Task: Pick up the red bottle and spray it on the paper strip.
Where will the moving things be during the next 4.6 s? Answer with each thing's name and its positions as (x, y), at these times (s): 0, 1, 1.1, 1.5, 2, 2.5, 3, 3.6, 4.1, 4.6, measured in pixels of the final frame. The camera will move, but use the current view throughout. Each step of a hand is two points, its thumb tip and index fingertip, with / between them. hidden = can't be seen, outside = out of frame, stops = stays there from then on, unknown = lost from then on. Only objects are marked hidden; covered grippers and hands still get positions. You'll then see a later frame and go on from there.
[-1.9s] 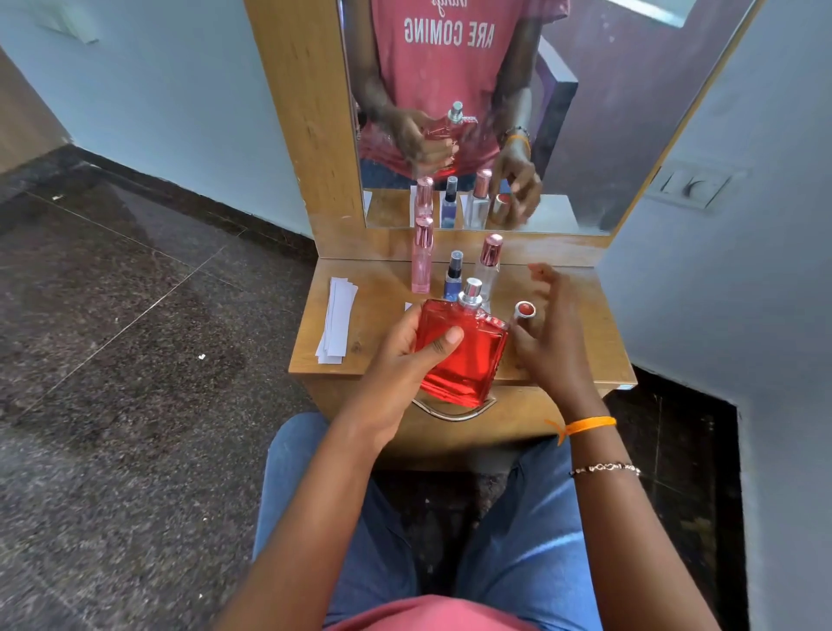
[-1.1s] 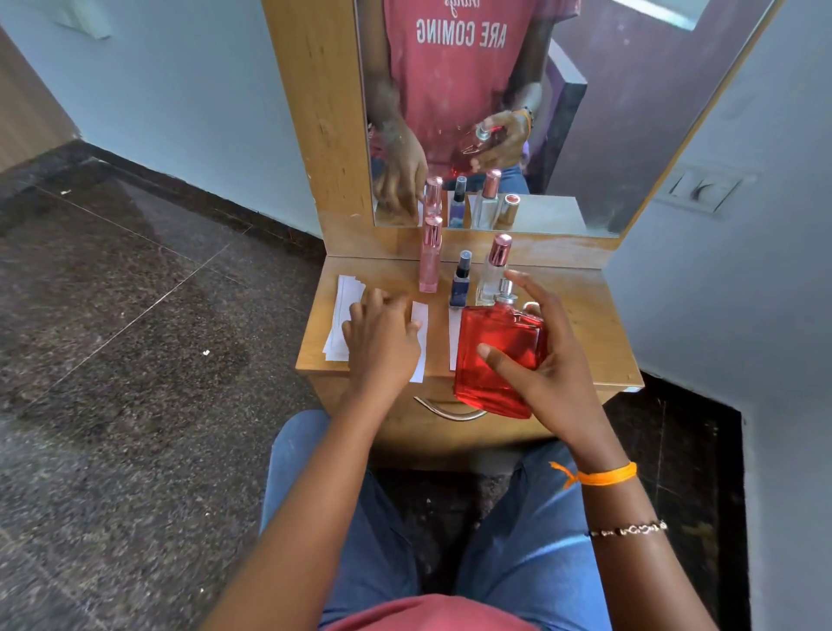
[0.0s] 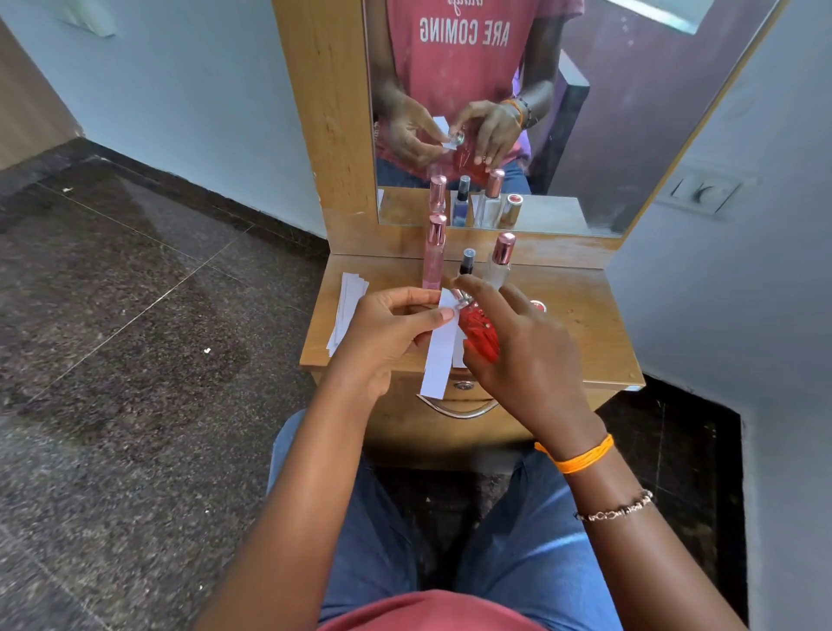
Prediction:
red perfume bottle: (481, 333) (485, 342) (485, 342) (484, 349) (492, 356) (482, 353) (486, 345) (481, 348) (498, 338) (505, 338)
silver cap with red top: (538, 307) (538, 307) (538, 307) (538, 312) (538, 316) (509, 285) (509, 280) (499, 282) (518, 275) (522, 275)
white paper strip: (441, 345) (419, 344) (417, 313) (417, 313) (417, 313) (417, 313) (417, 313) (419, 331) (421, 342) (420, 346)
left hand: (451, 312)/(448, 295) (423, 314)/(409, 293) (421, 315)/(403, 286) (473, 311)/(486, 302) (492, 329)/(490, 314) (480, 329)/(484, 310) (486, 322)/(484, 297) (464, 309)/(466, 299) (426, 336)/(407, 318) (420, 346)/(396, 382)
right hand: (470, 344)/(457, 278) (467, 352)/(471, 283) (466, 355)/(471, 283) (488, 304)/(514, 271) (529, 326)/(515, 312) (511, 292)/(498, 255) (502, 286)/(500, 244) (497, 346)/(499, 309) (511, 338)/(518, 300) (515, 339)/(522, 300)

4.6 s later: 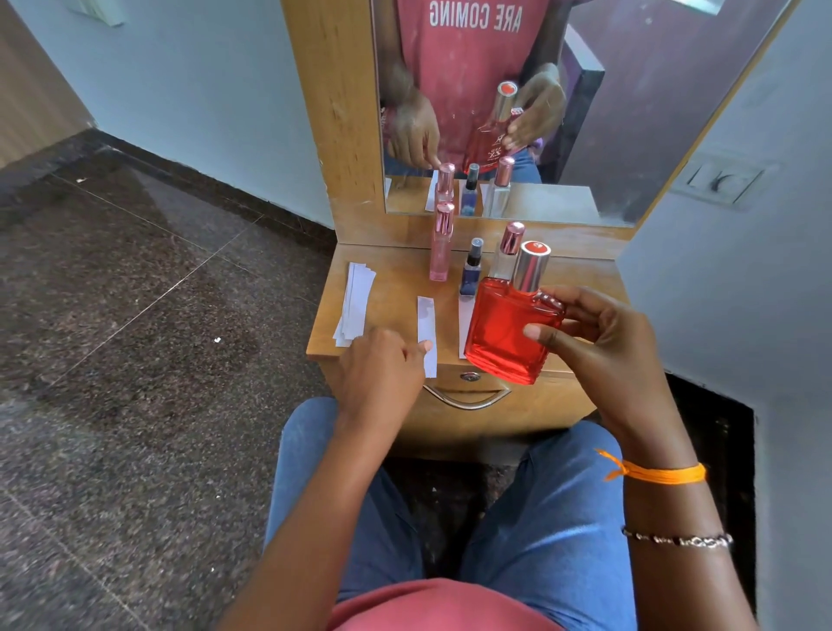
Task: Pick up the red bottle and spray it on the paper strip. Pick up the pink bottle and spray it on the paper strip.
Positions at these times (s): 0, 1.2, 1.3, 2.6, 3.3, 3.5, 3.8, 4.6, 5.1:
red perfume bottle: (512, 329) (598, 319) (614, 317) (553, 245) (550, 248) (546, 251) (544, 256) stops
silver cap with red top: (530, 265) (638, 253) (656, 250) (577, 196) (574, 199) (567, 202) (559, 208) stops
white paper strip: (426, 337) (505, 319) (521, 323) (528, 324) (529, 324) (530, 327) (528, 330) stops
left hand: (426, 337)/(402, 372) (497, 334)/(507, 343) (511, 336)/(519, 346) (530, 346)/(534, 321) (535, 342)/(535, 317) (537, 343)/(539, 321) (525, 337)/(530, 324) (349, 321)/(344, 284) (348, 323)/(348, 294)
right hand: (522, 330)/(530, 290) (611, 321)/(634, 282) (629, 318)/(651, 279) (548, 238)/(571, 226) (545, 242)/(569, 234) (540, 245)/(560, 238) (533, 249)/(558, 250) (362, 295)/(366, 265) (361, 295)/(352, 288)

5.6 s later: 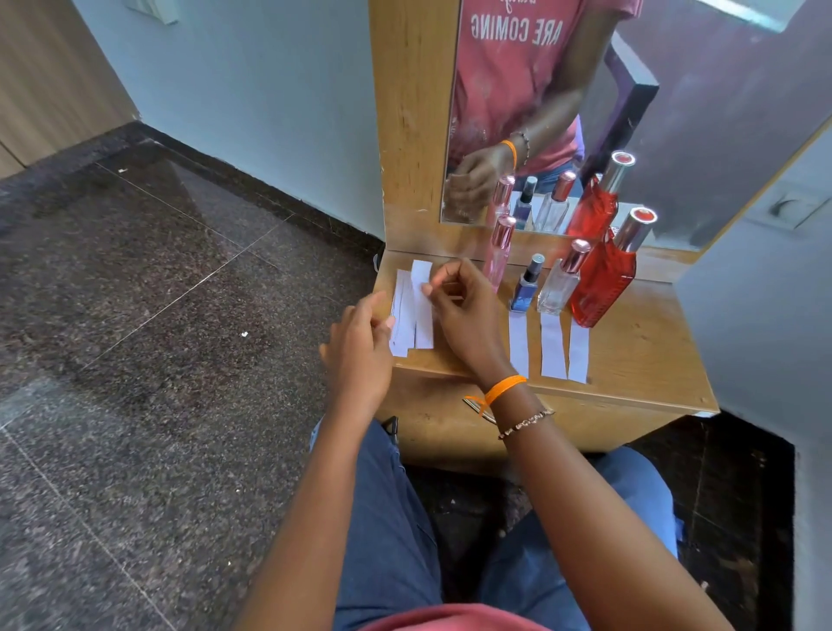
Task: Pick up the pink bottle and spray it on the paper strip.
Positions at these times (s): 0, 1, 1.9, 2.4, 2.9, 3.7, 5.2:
white paper strip: (422, 304) (468, 332) (468, 332) (468, 332) (468, 332) (488, 342) (534, 354)
pink perfume bottle: (495, 267) (489, 268) (496, 314) (544, 352) (536, 356) (558, 350) (558, 342)
metallic pink cap: (503, 232) (495, 227) (567, 270) (624, 357) (624, 357) (624, 357) hidden
left hand: (386, 318)/(384, 292) (450, 311)/(469, 296) (520, 307)/(513, 299) (560, 353)/(563, 319) (474, 310)/(467, 285) (490, 318)/(492, 313) (518, 333)/(525, 312)
right hand: (430, 288)/(433, 285) (508, 264)/(488, 222) (552, 285)/(560, 259) (617, 357)/(612, 312) (529, 374)/(539, 310) (545, 352)/(556, 275) (559, 352)/(549, 294)

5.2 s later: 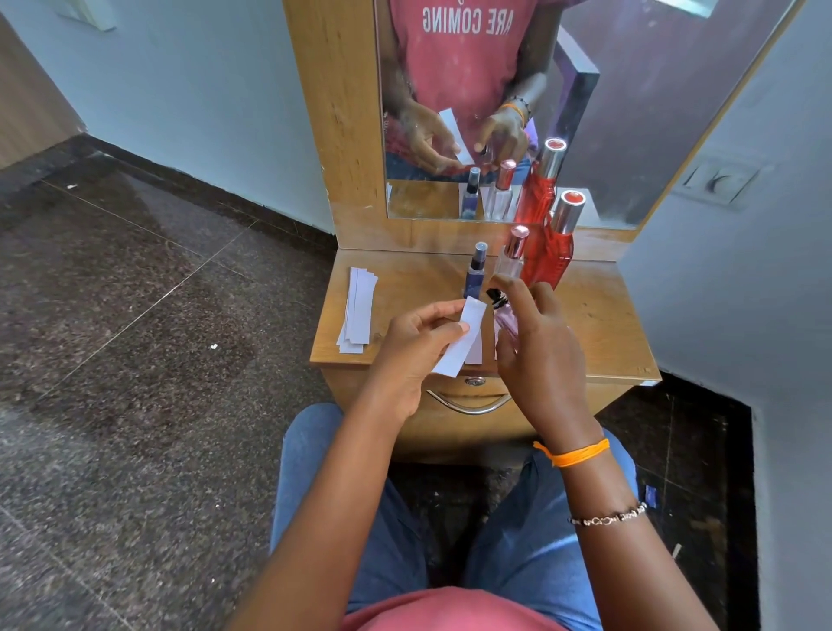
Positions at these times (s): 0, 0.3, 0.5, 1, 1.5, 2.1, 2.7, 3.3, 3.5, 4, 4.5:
white paper strip: (460, 337) (436, 327) (440, 318) (441, 325) (451, 308) (451, 308) (451, 308) (451, 308) (451, 308) (451, 308) (434, 330)
pink perfume bottle: (506, 327) (506, 326) (504, 324) (505, 326) (507, 327) (498, 332) (496, 334) (463, 316) (453, 314) (447, 262) (438, 270)
metallic pink cap: hidden hidden hidden hidden hidden (564, 334) (521, 292) (476, 267) (473, 261) (467, 221) hidden
left hand: (466, 321)/(471, 299) (438, 300)/(437, 284) (440, 293)/(426, 277) (445, 326)/(438, 294) (439, 296)/(446, 276) (500, 330)/(502, 297) (491, 328)/(497, 295) (457, 310)/(464, 282) (452, 301)/(446, 264) (410, 278)/(420, 264) (440, 334)/(441, 313)
right hand: (507, 336)/(493, 280) (500, 335)/(492, 277) (495, 333)/(490, 275) (486, 335)/(492, 277) (488, 313)/(508, 259) (555, 337)/(538, 324) (522, 298)/(509, 267) (485, 318)/(474, 232) (479, 312)/(452, 232) (456, 272)/(439, 210) (459, 240)/(420, 207)

